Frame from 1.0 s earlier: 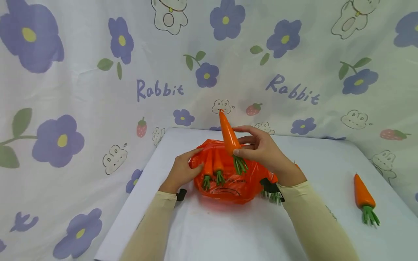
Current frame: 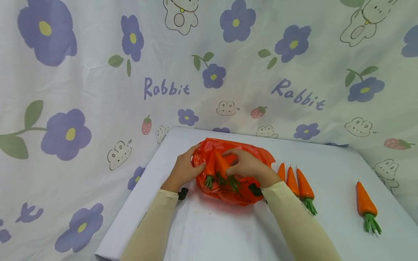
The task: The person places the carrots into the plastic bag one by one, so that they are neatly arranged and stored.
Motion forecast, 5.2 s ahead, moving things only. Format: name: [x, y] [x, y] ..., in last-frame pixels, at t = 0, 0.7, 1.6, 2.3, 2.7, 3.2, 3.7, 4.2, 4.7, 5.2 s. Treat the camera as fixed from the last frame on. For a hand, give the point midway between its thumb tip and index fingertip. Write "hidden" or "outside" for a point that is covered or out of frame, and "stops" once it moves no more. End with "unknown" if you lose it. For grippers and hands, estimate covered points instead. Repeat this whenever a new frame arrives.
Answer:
right hand: [217, 166] [224, 166] [222, 171] [218, 167] [232, 174] [272, 185] [297, 177] [305, 176] [303, 181] [301, 185]

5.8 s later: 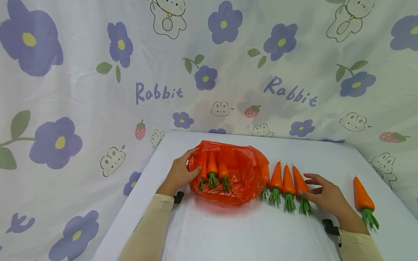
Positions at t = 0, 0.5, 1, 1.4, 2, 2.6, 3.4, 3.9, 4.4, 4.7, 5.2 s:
orange toy carrot: [300, 185] [300, 185] [301, 185] [301, 185] [303, 185] [302, 184] [298, 175] [267, 151] [224, 144] [213, 150] [211, 165]
right hand: [296, 185] [295, 186] [294, 187] [295, 188] [297, 188] [297, 187] [296, 176] [264, 152] [221, 146] [209, 153] [208, 170]

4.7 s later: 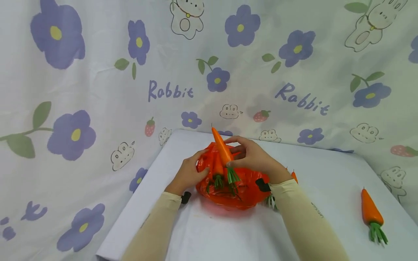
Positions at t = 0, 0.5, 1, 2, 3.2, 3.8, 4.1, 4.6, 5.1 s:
orange toy carrot: [223, 152] [219, 167] [230, 171] [238, 169] [242, 171] stops
right hand: [218, 155] [216, 171] [225, 172] [232, 168] [236, 166] [283, 170] [295, 181] [294, 188] [291, 192]

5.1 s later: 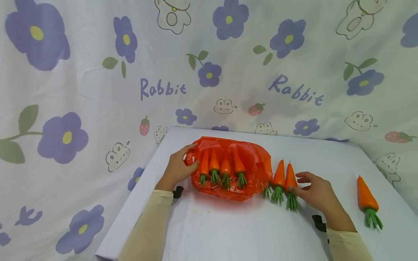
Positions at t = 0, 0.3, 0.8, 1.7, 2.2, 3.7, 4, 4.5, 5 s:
orange toy carrot: [291, 183] [291, 182] [291, 182] [292, 183] [292, 183] [284, 166] [266, 161] [224, 163] [210, 163]
right hand: [287, 184] [286, 184] [286, 184] [285, 184] [287, 184] [284, 167] [265, 160] [224, 161] [207, 161]

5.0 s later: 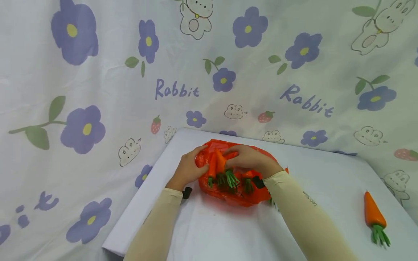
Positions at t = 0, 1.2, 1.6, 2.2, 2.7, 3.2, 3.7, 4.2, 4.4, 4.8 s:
orange toy carrot: [223, 165] [213, 162] stops
right hand: [217, 163] [206, 160] [208, 160] [211, 159] [219, 162] [260, 169] [284, 175] [285, 181] [283, 183] [282, 184]

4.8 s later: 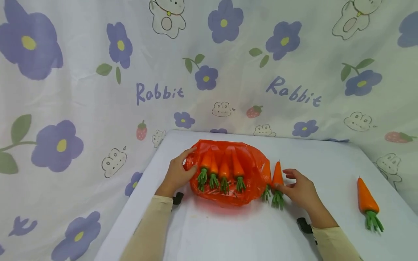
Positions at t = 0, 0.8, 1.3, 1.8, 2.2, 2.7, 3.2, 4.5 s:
orange toy carrot: [278, 180] [282, 181] [283, 184] [283, 185] [283, 185] [282, 183] [280, 179] [225, 181]
right hand: [273, 180] [276, 182] [276, 184] [276, 185] [276, 184] [276, 182] [278, 177] [228, 171]

